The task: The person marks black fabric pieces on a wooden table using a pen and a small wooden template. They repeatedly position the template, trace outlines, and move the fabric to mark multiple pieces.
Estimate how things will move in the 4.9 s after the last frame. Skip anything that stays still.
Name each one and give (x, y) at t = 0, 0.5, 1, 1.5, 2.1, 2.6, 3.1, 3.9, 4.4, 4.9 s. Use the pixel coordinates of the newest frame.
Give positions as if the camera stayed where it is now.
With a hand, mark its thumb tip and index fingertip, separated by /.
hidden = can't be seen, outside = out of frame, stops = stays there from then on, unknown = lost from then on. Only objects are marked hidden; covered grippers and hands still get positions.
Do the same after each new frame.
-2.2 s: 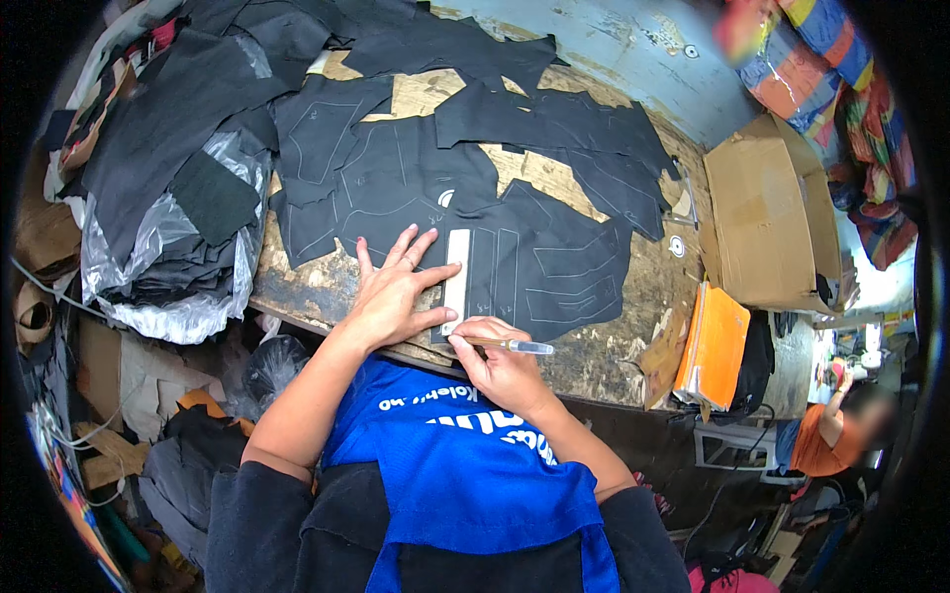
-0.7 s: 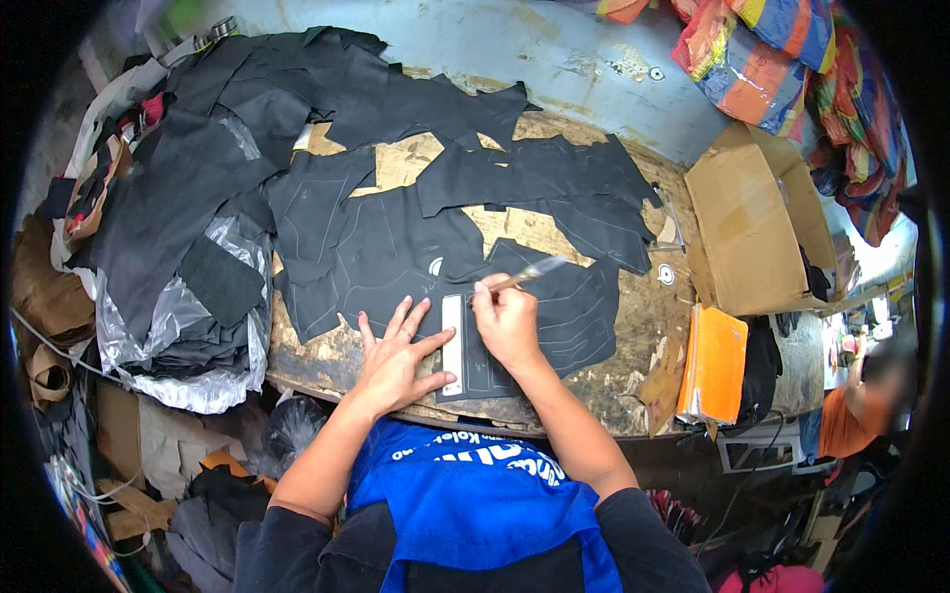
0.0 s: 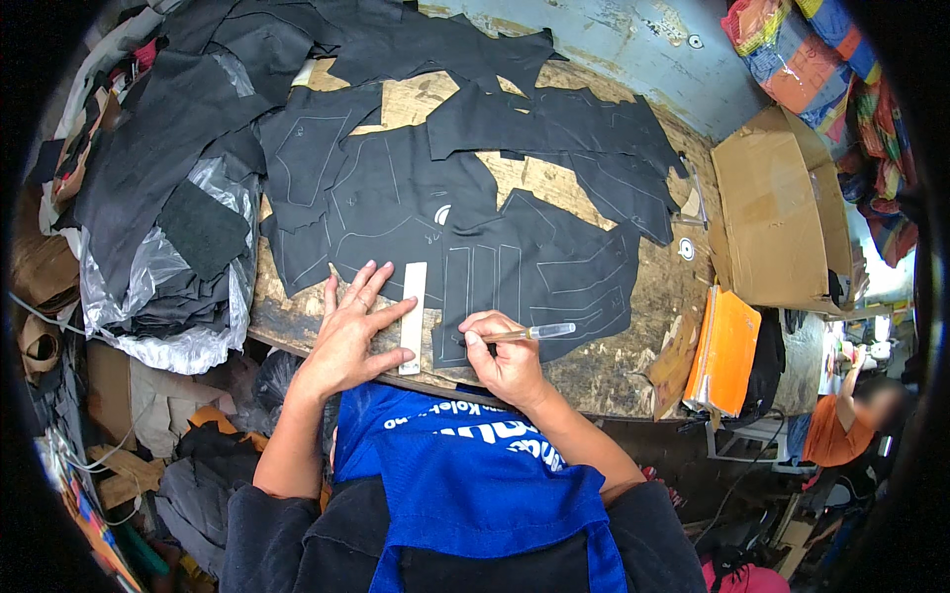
pen with clear cap: (520, 334) (530, 340) (629, 326) (645, 322) hidden hidden (634, 291) (566, 337) (563, 337) (684, 350)
narrow rectangular strip template: (413, 317) (410, 316) (395, 311) (389, 293) (385, 305) (392, 308) (559, 272) (391, 175) (494, 294) (482, 295)
black fabric piece with many strip outlines: (537, 282) (537, 282) (537, 282) (538, 285) (794, 176) (833, 271) hidden hidden hidden hidden
black fabric piece with polygon outline: hidden hidden hidden hidden (546, 250) (546, 250) (546, 250) (447, 246) (452, 240) (440, 248)
left hand: (408, 363)/(412, 304) (408, 361)/(410, 304) (399, 338)/(389, 308) (384, 331)/(376, 311) (375, 322)/(373, 301) (380, 325)/(381, 304) (547, 295)/(544, 273) (371, 175)/(368, 171) (477, 310)/(478, 278) (525, 397)/(513, 325)
right hand: (467, 333)/(470, 331) (482, 322)/(482, 324) (623, 289)/(640, 282) (609, 285)/(633, 276) (842, 219)/(856, 226) (849, 278)/(855, 289) (616, 249)/(628, 237) (533, 304)/(548, 290) (532, 305)/(549, 292) (667, 302)/(671, 277)

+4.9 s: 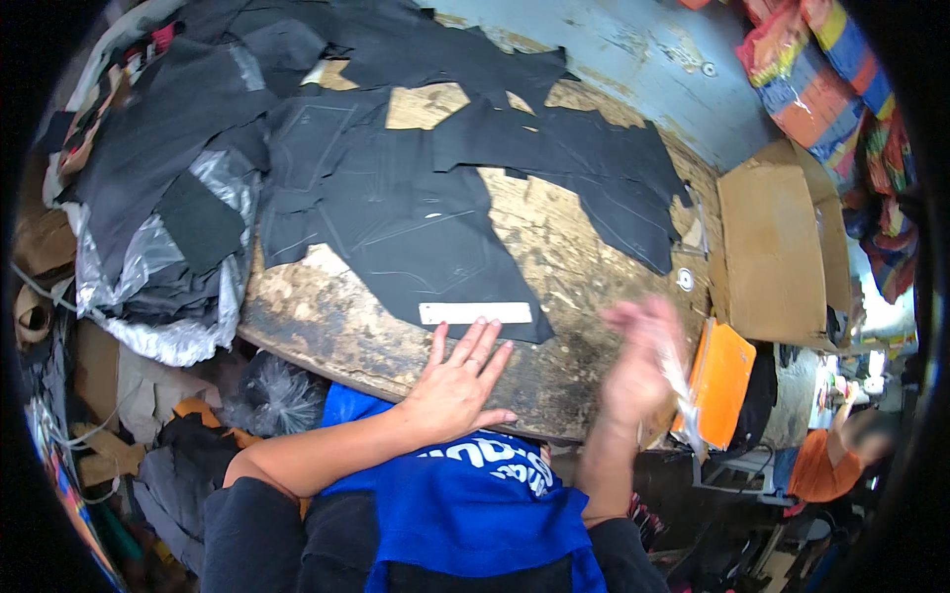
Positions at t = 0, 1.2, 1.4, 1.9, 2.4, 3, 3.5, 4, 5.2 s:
pen with clear cap: (675, 382) hidden hidden (715, 340) (487, 297) (508, 291) (589, 295) (502, 320) (522, 306)
narrow rectangular strip template: (475, 313) (475, 309) (475, 309) (478, 309) (480, 311) (463, 312) (478, 312) (475, 311) (441, 348)
right hand: (662, 334)/(668, 309) (564, 431)/(564, 423) (619, 436)/(619, 427) (703, 344)/(699, 327) (438, 313)/(438, 306) (466, 298)/(471, 296) (541, 294)/(541, 299) (452, 322)/(454, 318) (464, 307)/(464, 305)

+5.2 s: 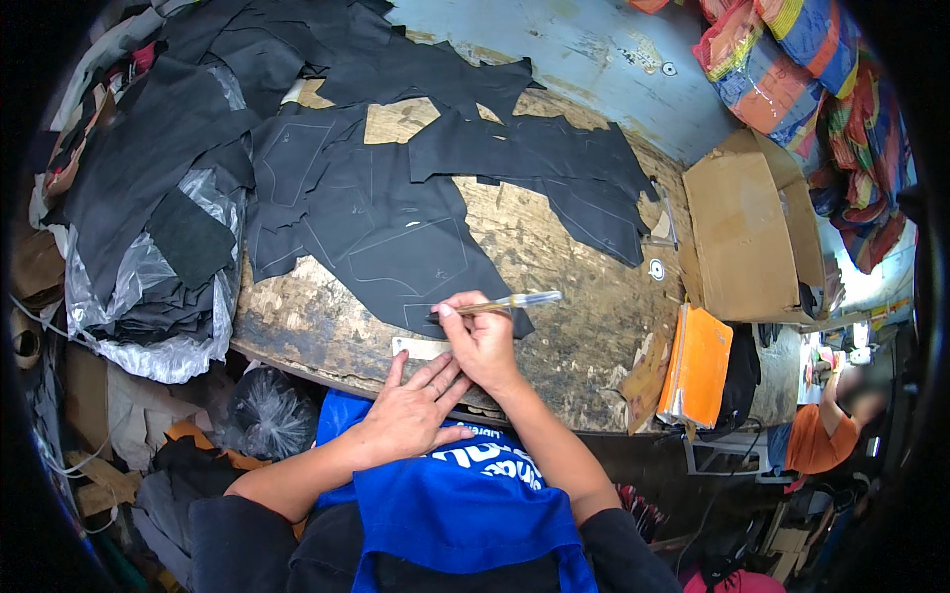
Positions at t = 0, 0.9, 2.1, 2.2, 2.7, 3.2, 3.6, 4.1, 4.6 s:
pen with clear cap: (502, 304) (509, 316) (534, 333) (530, 334) (520, 335) (567, 329) (549, 305) (476, 318) (469, 342)
narrow rectangular strip template: (427, 350) (428, 349) (458, 313) (458, 318) (454, 313) (458, 313) (466, 313) (489, 308) (465, 315)
left hand: (468, 433)/(465, 376) (465, 429)/(466, 376) (479, 411)/(481, 368) (484, 408)/(482, 357) unknown
right hand: (446, 309)/(446, 308) (458, 306)/(458, 302) (503, 310)/(512, 308) (502, 309)/(508, 309) (504, 308)/(504, 305) (522, 296)/(515, 288) (505, 314)/(505, 316) (430, 322)/(429, 309) (467, 324)/(473, 307)

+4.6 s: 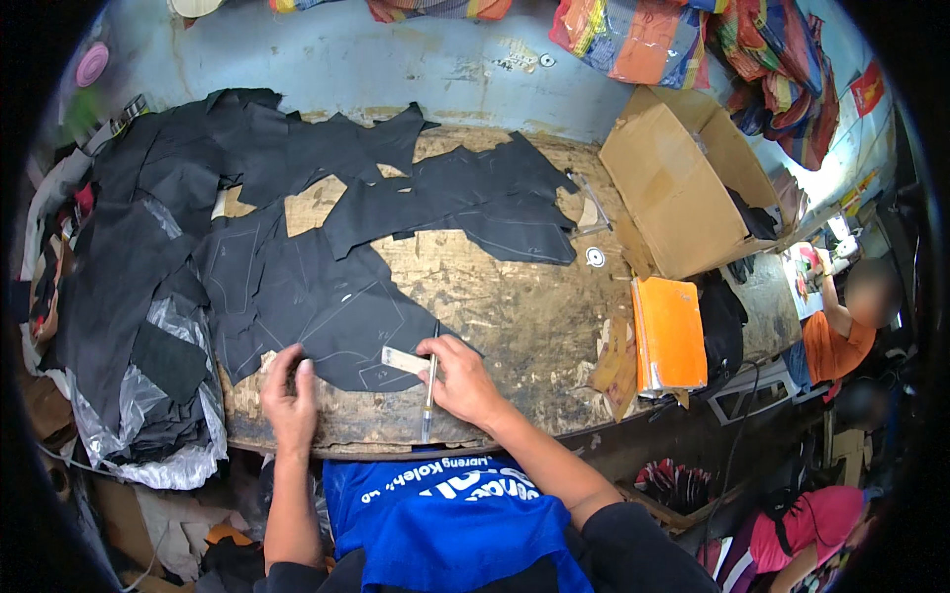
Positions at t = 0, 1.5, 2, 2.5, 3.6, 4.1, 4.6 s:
pen with clear cap: (430, 385) (384, 309) (489, 293) (638, 191) (613, 257) (588, 261) (515, 326)
narrow rectangular strip template: (413, 365) (606, 360) stops
black fabric piece with polygon outline: (364, 341) (370, 342) (472, 335) (600, 235) hidden hidden hidden
brown wing-shaped template: hidden hidden hidden hidden hidden (590, 219) (511, 273)
left hand: (304, 363)/(298, 348) (325, 380)/(303, 348) (304, 369)/(291, 352) (311, 375)/(301, 359) (314, 376)/(304, 361) (319, 372)/(308, 357) (321, 366)/(308, 351)
right hand: (424, 371)/(423, 354) (387, 313)/(390, 293) (489, 292)/(477, 275) (633, 173)/(631, 159) (626, 253)/(635, 249) (594, 267)/(594, 239) (519, 318)/(518, 302)

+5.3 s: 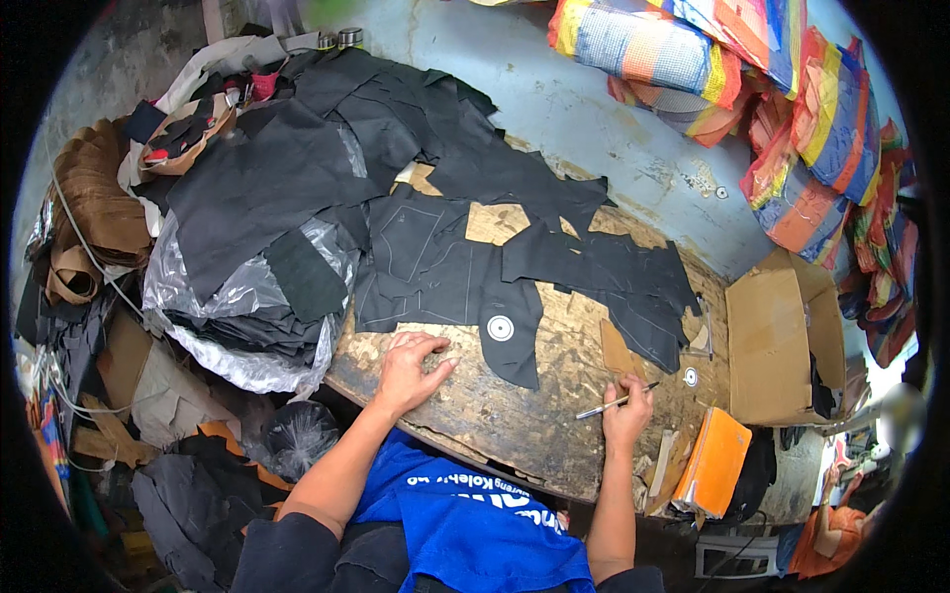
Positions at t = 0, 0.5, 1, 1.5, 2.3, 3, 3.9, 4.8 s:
pen with clear cap: (616, 402) (621, 401) (622, 397) (621, 400) (623, 415) (618, 413) (576, 407) (649, 395)
unmarked jagged black fabric piece: (487, 175) (487, 175) (487, 175) (487, 175) (483, 173) (491, 147) (504, 373) (540, 361)
large black fabric sheet: (260, 185) (260, 185) (259, 176) (265, 171) (276, 163) stops
left hand: (452, 363)/(444, 345) (424, 349)/(415, 323) (280, 240)/(267, 212) unknown
right hand: (610, 389)/(622, 385) (616, 384)/(628, 385) (617, 382)/(630, 380) (614, 386)/(627, 385) (616, 399)/(631, 397) (612, 400)/(628, 394) (547, 401)/(594, 382) (628, 362)/(631, 361)

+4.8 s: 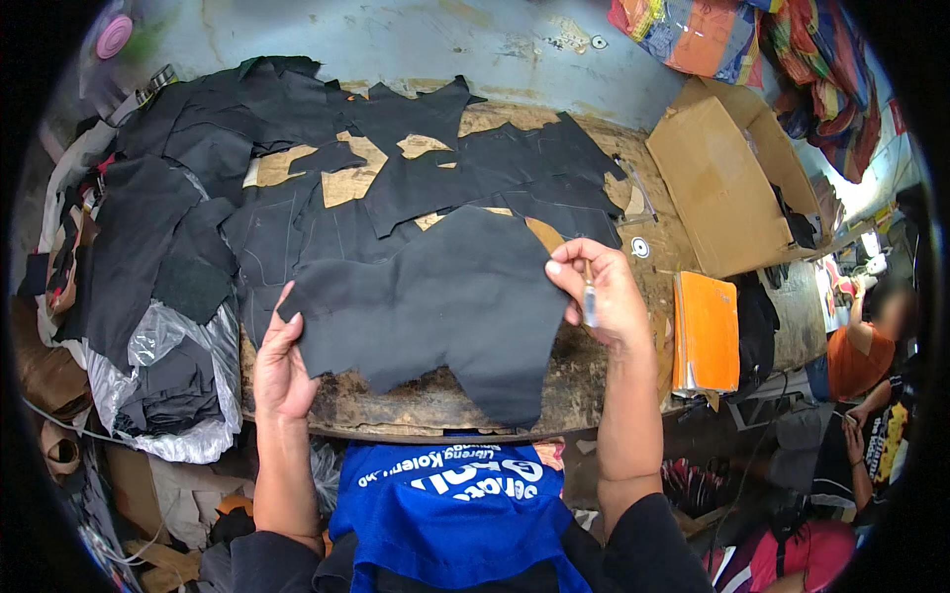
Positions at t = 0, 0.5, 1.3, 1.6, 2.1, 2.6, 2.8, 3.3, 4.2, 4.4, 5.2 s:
pen with clear cap: (589, 294) (568, 299) (660, 369) (588, 369) (542, 374) (539, 372) (534, 371) (535, 370) (613, 342) (584, 330) (519, 350)
unmarked jagged black fabric piece: (438, 308) (432, 329) (416, 326) stops
brown wing-shaped template: (549, 240) (559, 263) (484, 327) (488, 334) (488, 339) (486, 339) (485, 339) (487, 340) (487, 329) stops
left hand: (297, 319)/(298, 279) (465, 398)/(467, 360) (491, 403)/(483, 362) (469, 373)/(463, 329) (464, 385)/(458, 342) (447, 354)/(454, 314) (453, 364)/(456, 326) (465, 356)/(481, 315) (505, 394)/(504, 359) stops
right hand: (548, 265)/(552, 262) (571, 291)/(573, 273) (635, 285)/(622, 262) (562, 308)/(559, 291) (509, 376)/(514, 347) (509, 376)/(511, 343) (509, 376)/(507, 341) (507, 375)/(510, 341) (573, 313)/(554, 304) (544, 318)/(529, 307) (495, 329)/(492, 314)

